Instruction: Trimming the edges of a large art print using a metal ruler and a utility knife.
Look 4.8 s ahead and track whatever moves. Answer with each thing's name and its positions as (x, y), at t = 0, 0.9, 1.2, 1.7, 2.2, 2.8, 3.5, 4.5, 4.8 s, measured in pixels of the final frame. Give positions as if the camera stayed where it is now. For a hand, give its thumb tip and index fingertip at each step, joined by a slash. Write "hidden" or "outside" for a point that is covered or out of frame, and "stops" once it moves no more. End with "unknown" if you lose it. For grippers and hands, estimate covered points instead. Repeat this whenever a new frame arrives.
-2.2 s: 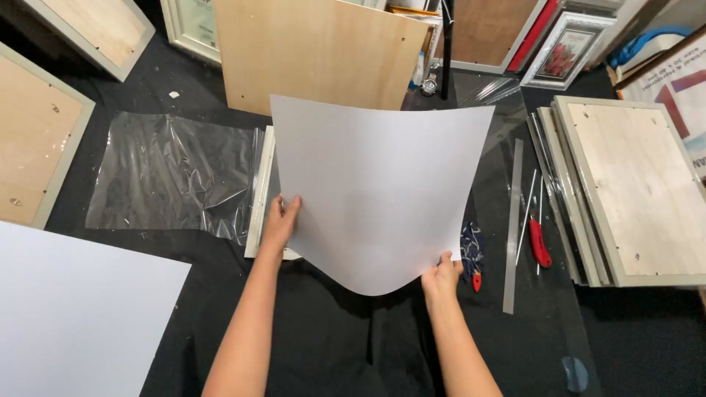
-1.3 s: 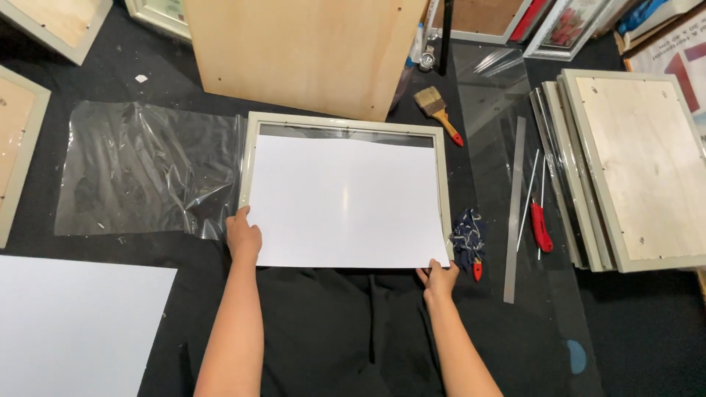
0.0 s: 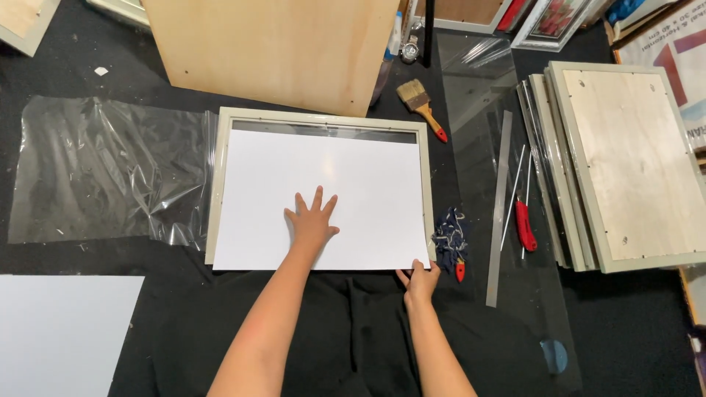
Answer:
large white-backed art print: (322, 201) (330, 185) (334, 184) (335, 185) (332, 191) (332, 197) stops
left hand: (336, 229)/(333, 198) (295, 294)/(278, 263) (292, 283)/(261, 254) (291, 281)/(260, 252) (285, 285)/(264, 255) (331, 321)/(320, 294) (424, 383)/(387, 359) (406, 357)/(380, 358) (393, 344)/(375, 329)
right hand: (417, 259)/(429, 259) (423, 246)/(434, 246) (426, 244)/(439, 243) (427, 248)/(440, 244) (418, 269)/(420, 265) (481, 267)/(499, 303) (641, 374)/outside (415, 338)/(428, 334) (418, 285)/(420, 280)

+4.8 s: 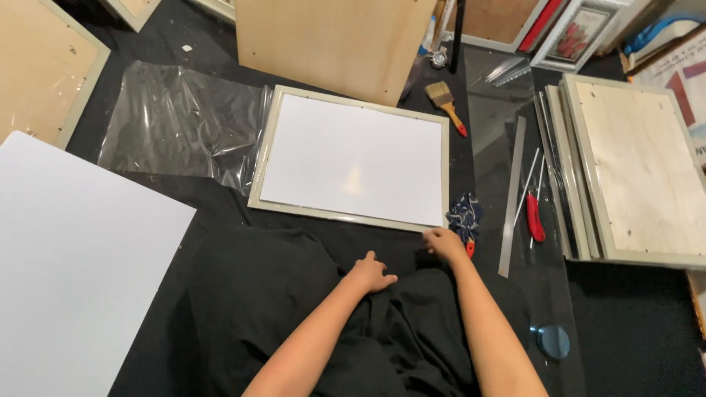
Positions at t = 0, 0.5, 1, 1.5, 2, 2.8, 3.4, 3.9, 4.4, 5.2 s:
left hand: (397, 277)/(382, 270) (300, 204)/(277, 197) (284, 190)/(264, 188) (289, 184)/(268, 198) (306, 191)/(275, 195) (301, 197)/(273, 196) (300, 196)/(272, 198) (299, 196)/(268, 200) (299, 195)/(268, 201) (291, 193)/(264, 200)
right hand: (424, 236)/(426, 237) (440, 215)/(449, 212) (441, 215)/(444, 211) (441, 213)/(445, 208) stops

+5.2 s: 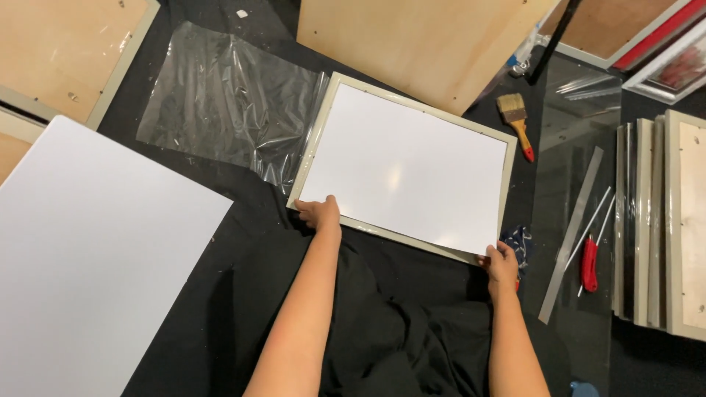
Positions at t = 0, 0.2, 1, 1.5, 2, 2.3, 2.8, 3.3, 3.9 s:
large white-backed art print: (406, 171) (410, 171) (398, 182) (388, 198) (384, 186) (380, 159) (412, 154) (440, 189) (488, 130)
left hand: (329, 200)/(298, 202) (320, 185)/(297, 188) (369, 212)/(340, 212) (387, 240)/(364, 222) (385, 229)/(369, 201) (338, 199)/(335, 192) (303, 219)/(288, 180) (347, 133)/(340, 121) (387, 102)/(394, 97)
right hand: (489, 246)/(497, 240) (501, 246)/(504, 241) (484, 262)/(490, 260) (435, 150)/(439, 143) (443, 141)/(436, 136) (467, 148)/(458, 147) (575, 164)/(567, 145) (561, 161)/(564, 145) (592, 155)/(575, 149)

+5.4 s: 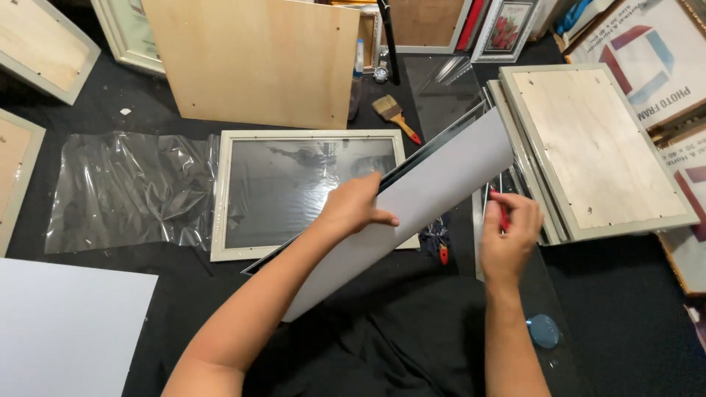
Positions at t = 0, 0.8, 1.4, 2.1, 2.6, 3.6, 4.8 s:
large white-backed art print: (395, 212) (326, 237) (320, 208) (321, 219) (326, 227) (356, 239) (382, 215)
left hand: (396, 225)/(375, 194) (355, 258)/(368, 230) (321, 235)/(278, 212) (318, 223)/(287, 214) (315, 226)/(284, 219) (356, 236)/(316, 222) (375, 172)/(343, 170)
right hand: (486, 202)/(490, 196) (383, 252)/(385, 240) (365, 233)/(367, 225) (354, 242)/(358, 229) (355, 245)/(360, 235) (387, 258)/(395, 252) (409, 228)/(415, 225)

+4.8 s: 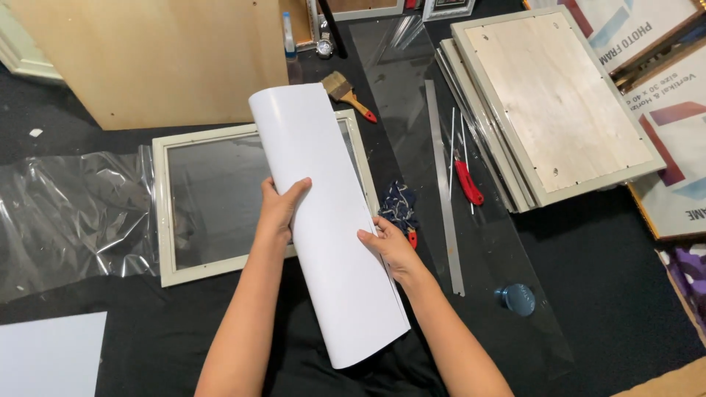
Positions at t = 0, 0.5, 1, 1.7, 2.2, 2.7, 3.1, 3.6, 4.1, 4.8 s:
large white-backed art print: (327, 223) (402, 167) (395, 165) (395, 160) stops
long metal ruler: (443, 186) (443, 186) (443, 186) (434, 170) (436, 191) (432, 188) (418, 181) (420, 176) (414, 171) (413, 174)
left hand: (310, 178)/(279, 177) (399, 161)/(376, 136) (415, 172)/(412, 149) (411, 174)/(412, 148) (411, 177)/(411, 150) (411, 178)/(411, 150) (411, 177)/(411, 151) (409, 173)/(413, 151) (412, 181)/(412, 149) (413, 182)/(414, 153)
right hand: (356, 234)/(364, 227) (418, 181)/(422, 182) (413, 174)/(415, 176) (422, 182)/(419, 169) (437, 218)/(449, 216) (443, 219)/(445, 218) (416, 206)/(424, 200) (420, 204)/(426, 197) (413, 203)/(422, 195) (428, 222)/(428, 219)

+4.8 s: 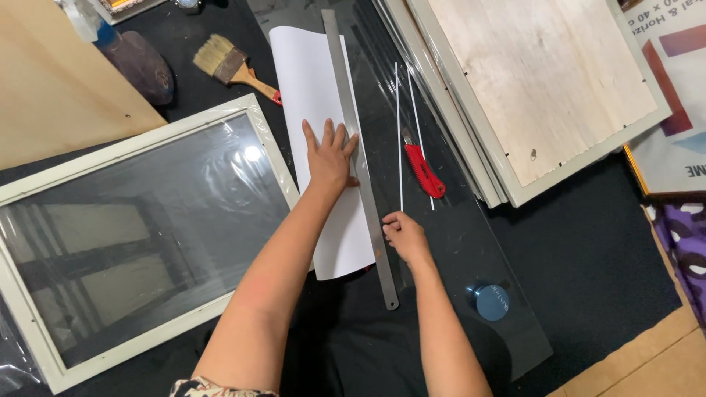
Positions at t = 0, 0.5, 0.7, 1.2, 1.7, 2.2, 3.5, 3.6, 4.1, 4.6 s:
right hand: (385, 228)/(384, 222) (376, 240)/(379, 237) (377, 239)/(382, 237) (375, 233)/(381, 234) (373, 234)/(381, 234) (374, 234)/(381, 235) (379, 247)/(383, 244) stops

